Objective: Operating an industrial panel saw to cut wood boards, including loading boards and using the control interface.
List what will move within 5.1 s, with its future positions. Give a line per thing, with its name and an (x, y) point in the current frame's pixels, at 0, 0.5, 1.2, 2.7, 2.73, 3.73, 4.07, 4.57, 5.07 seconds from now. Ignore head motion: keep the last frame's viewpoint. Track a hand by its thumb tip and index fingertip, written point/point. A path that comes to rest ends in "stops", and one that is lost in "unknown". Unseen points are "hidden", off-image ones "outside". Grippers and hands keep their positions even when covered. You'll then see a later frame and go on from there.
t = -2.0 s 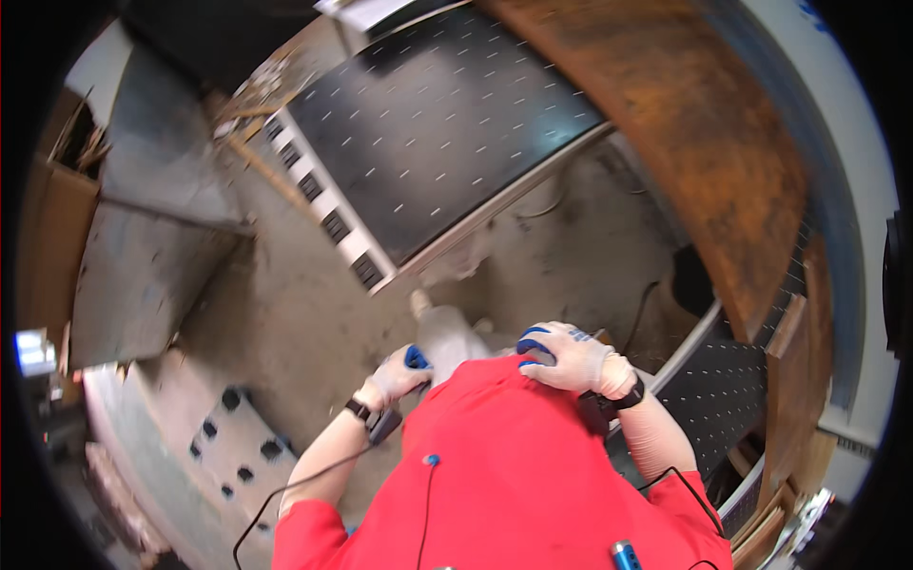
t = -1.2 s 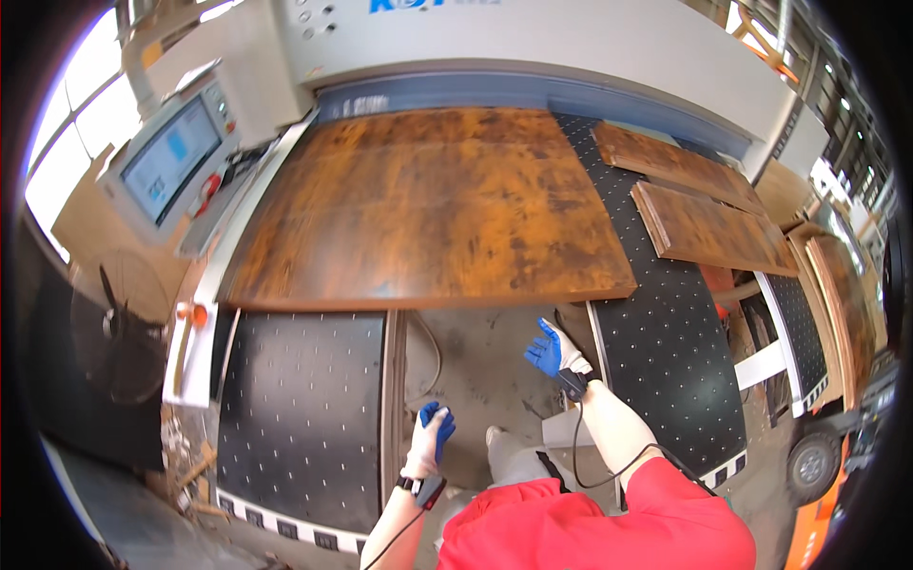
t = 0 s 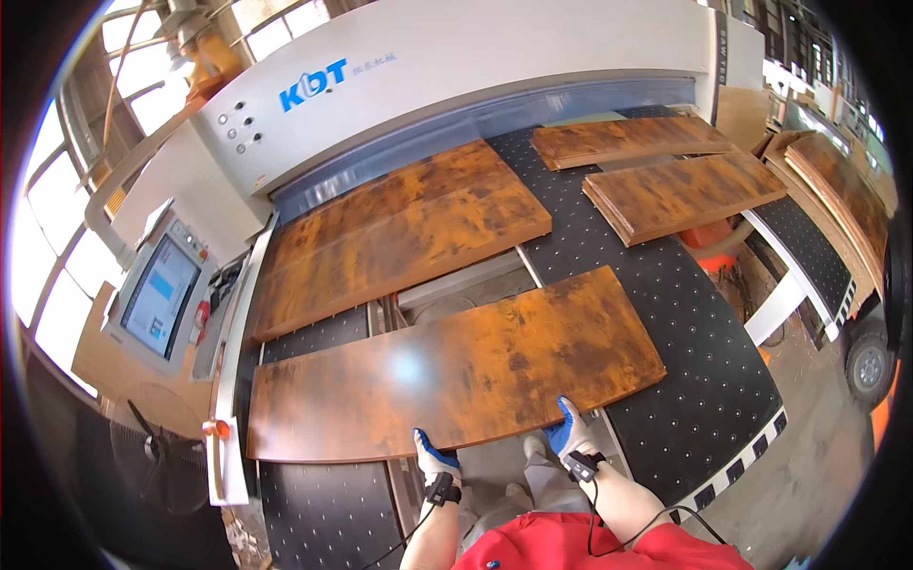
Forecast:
stack of long brown wood-grain panels: (464, 373) (474, 460) (471, 478) (483, 492) (487, 491) (498, 486) (539, 488) (646, 444) (662, 438)
left hand: (415, 430)/(426, 422) (457, 505)/(462, 496) (469, 540)/(485, 528) (449, 556)/(467, 537) (452, 558)/(472, 541) (310, 533)/(309, 536) (329, 531)/(329, 532) (412, 529)/(416, 536) (425, 526)/(416, 524)
right hand: (565, 399)/(557, 393) (613, 457)/(599, 455) (570, 484)/(564, 455) (531, 419)/(547, 404) (531, 419)/(546, 405) (418, 459)/(449, 448) (456, 452)/(482, 439) (667, 406)/(683, 376) (718, 395)/(731, 364)

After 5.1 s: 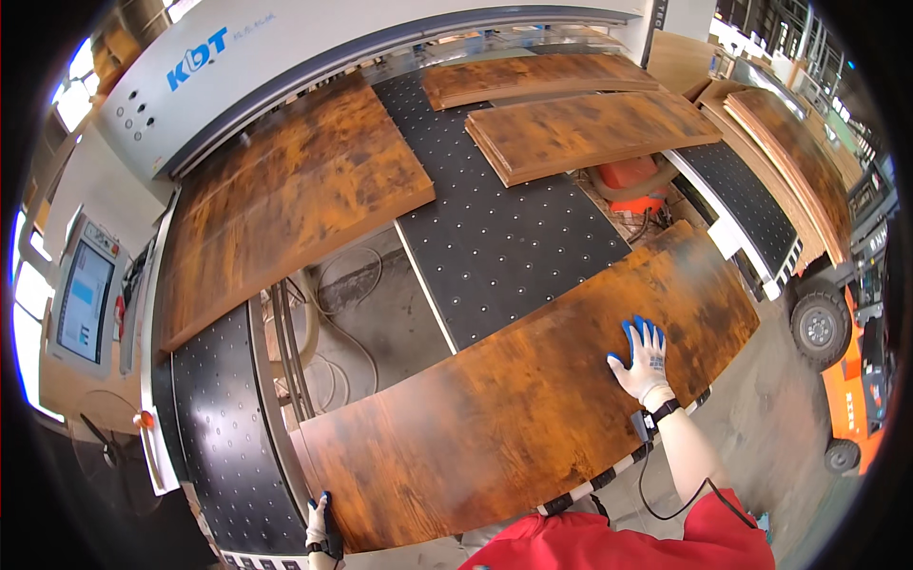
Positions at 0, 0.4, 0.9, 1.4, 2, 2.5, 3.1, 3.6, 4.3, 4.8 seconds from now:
stack of long brown wood-grain panels: (542, 406) (564, 386) (570, 387) (589, 355) (716, 301) (749, 264) (706, 179) (651, 120) (622, 120) (620, 106)
left hand: (323, 495)/(321, 493) (315, 494)/(327, 494) (296, 496)/(318, 506) (286, 500)/(297, 510) (385, 540)/(401, 542) (528, 537)/(535, 527) (482, 334)/(484, 344) (408, 183)/(406, 207) (441, 161)/(438, 179) (425, 154)/(431, 168)
right hand: (612, 358)/(629, 323) (632, 340)/(652, 307) (703, 248)/(700, 240) (715, 264)/(712, 261) (769, 234)/(764, 248) (803, 201)/(795, 208) (779, 163)/(769, 167) (743, 114)/(733, 121) (711, 106)/(706, 117) (713, 96)/(708, 106)

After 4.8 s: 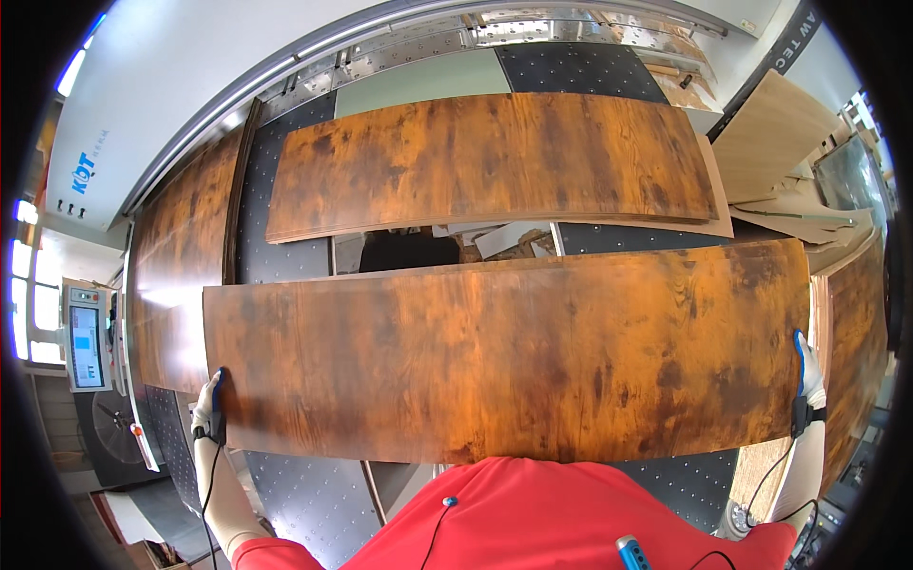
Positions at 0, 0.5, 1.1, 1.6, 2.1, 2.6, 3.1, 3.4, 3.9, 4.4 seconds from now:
stack of long brown wood-grain panels: (514, 356) (487, 350) (446, 352) (436, 366) (413, 373) stops
left hand: (218, 370)/(231, 373) (258, 361)/(265, 366) (270, 357)/(279, 363) (270, 364)/(277, 367) (320, 477)/(310, 468) (424, 569)/(412, 556) outside outside outside (238, 542)/(245, 535)
right hand: (798, 331)/(777, 333) (695, 283)/(705, 251) (538, 243)/(571, 245) (549, 256)/(571, 262) (563, 243)/(575, 210) (411, 467)/(399, 436) (360, 543)/(340, 528) (360, 543)/(338, 529) (297, 532)/(286, 518) (287, 536)/(276, 519)

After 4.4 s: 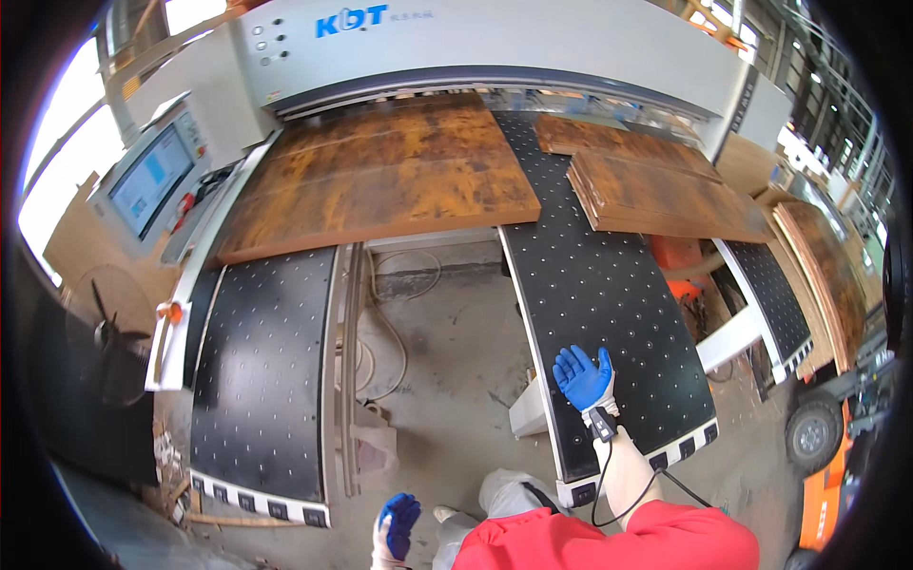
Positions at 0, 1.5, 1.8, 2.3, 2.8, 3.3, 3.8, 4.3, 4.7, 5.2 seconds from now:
stack of long brown wood-grain panels: (378, 207) (406, 201) (411, 223) (393, 257) (380, 250) (403, 249) (423, 248) (459, 245) (520, 281) (582, 377)
left hand: (389, 513)/(402, 497) (343, 243)/(358, 243) (355, 274)/(369, 274) (384, 316)/(403, 322) (229, 296)/(218, 301) (220, 293)/(226, 313) (240, 277)/(253, 291) (247, 234)/(262, 240) (244, 235)/(260, 234) (256, 327)/(268, 318)
right hand: (604, 349)/(574, 346) (456, 232)/(458, 238) (481, 273)/(476, 277) (507, 302)/(494, 308) (585, 241)/(610, 246) (590, 240)/(619, 262) (596, 238)/(609, 259) (599, 248)/(619, 280) (669, 296)/(678, 321) (722, 373)/(724, 396)

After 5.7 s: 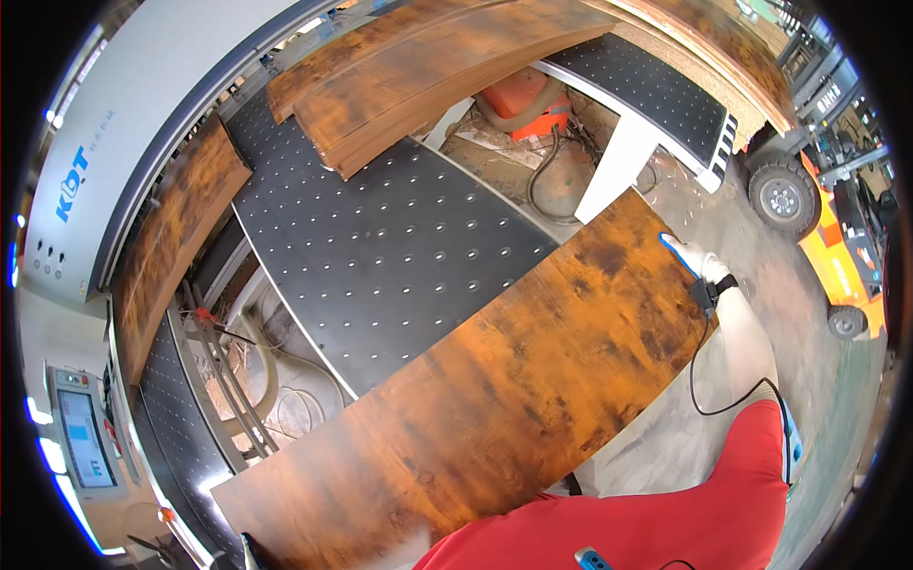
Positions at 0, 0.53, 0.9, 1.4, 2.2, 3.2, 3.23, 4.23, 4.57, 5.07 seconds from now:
stack of long brown wood-grain panels: (492, 399) (572, 362) (598, 292) (625, 191) (597, 218) (576, 230) (576, 230) (576, 230) (576, 230) hidden
stack of long brown wood-grain panels: (178, 228) (178, 228) (178, 228) (178, 228) (178, 228) (178, 228) (178, 228) (178, 228) (178, 228) (169, 270)
left hand: (263, 548)/(256, 536) outside (377, 567)/(366, 555) (393, 459)/(408, 448) (455, 377)/(427, 398) outside outside (211, 376)/(221, 367) (177, 321)/(189, 316) (173, 299)/(180, 304)
right hand: (666, 240)/(680, 252) (681, 165)/(683, 178) (660, 125)/(677, 142) (688, 75)/(702, 91) (650, 86)/(655, 78) (373, 485)/(363, 475) (356, 461)/(348, 451) (258, 231)/(258, 243) (257, 176)/(269, 173) (260, 144)/(272, 153)

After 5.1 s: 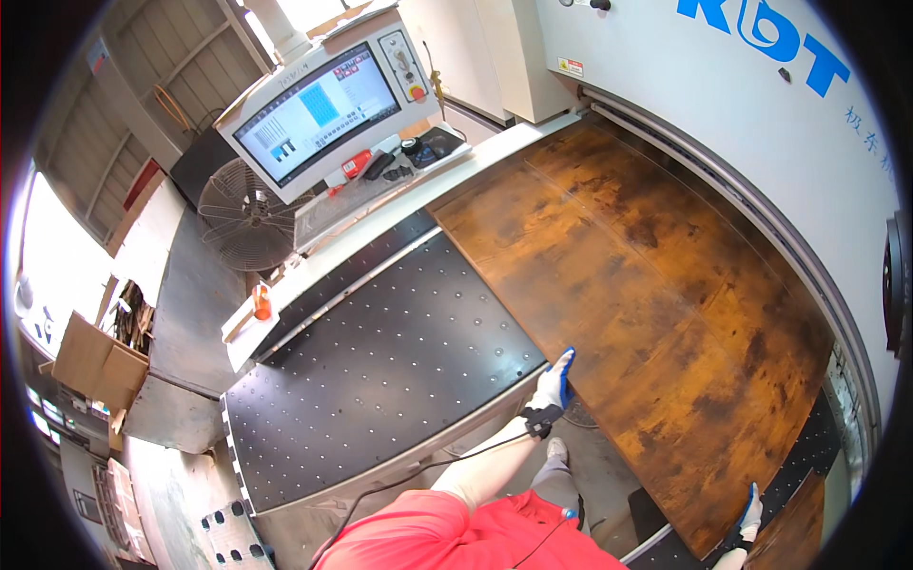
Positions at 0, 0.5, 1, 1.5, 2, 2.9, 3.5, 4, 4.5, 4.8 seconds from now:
stack of long brown wood-grain panels: (621, 342) (552, 403) (475, 459) (432, 404) (381, 375) (392, 334) (416, 276) stops
stack of long brown wood-grain panels: (699, 235) (699, 235) (699, 235) (699, 235) (699, 235) (699, 235) (699, 235) (704, 283) (739, 296) (739, 296)
left hand: (573, 357)/(569, 351) (500, 452)/(511, 444) (420, 512)/(448, 500) (398, 478)/(423, 479) (300, 473)/(296, 481) (272, 432)/(281, 453) (329, 424)/(321, 418) (629, 350)/(635, 352) (647, 355)/(638, 358) (628, 359)/(619, 363)
right hand: (756, 483)/(741, 486) (750, 494)/(747, 491) (718, 422)/(718, 411) (629, 295)/(633, 288) (592, 343)/(609, 335) (500, 292)/(539, 295) (671, 345)/(702, 343) (790, 442)/(785, 452) (802, 438)/(796, 439) (824, 370)/(826, 365)

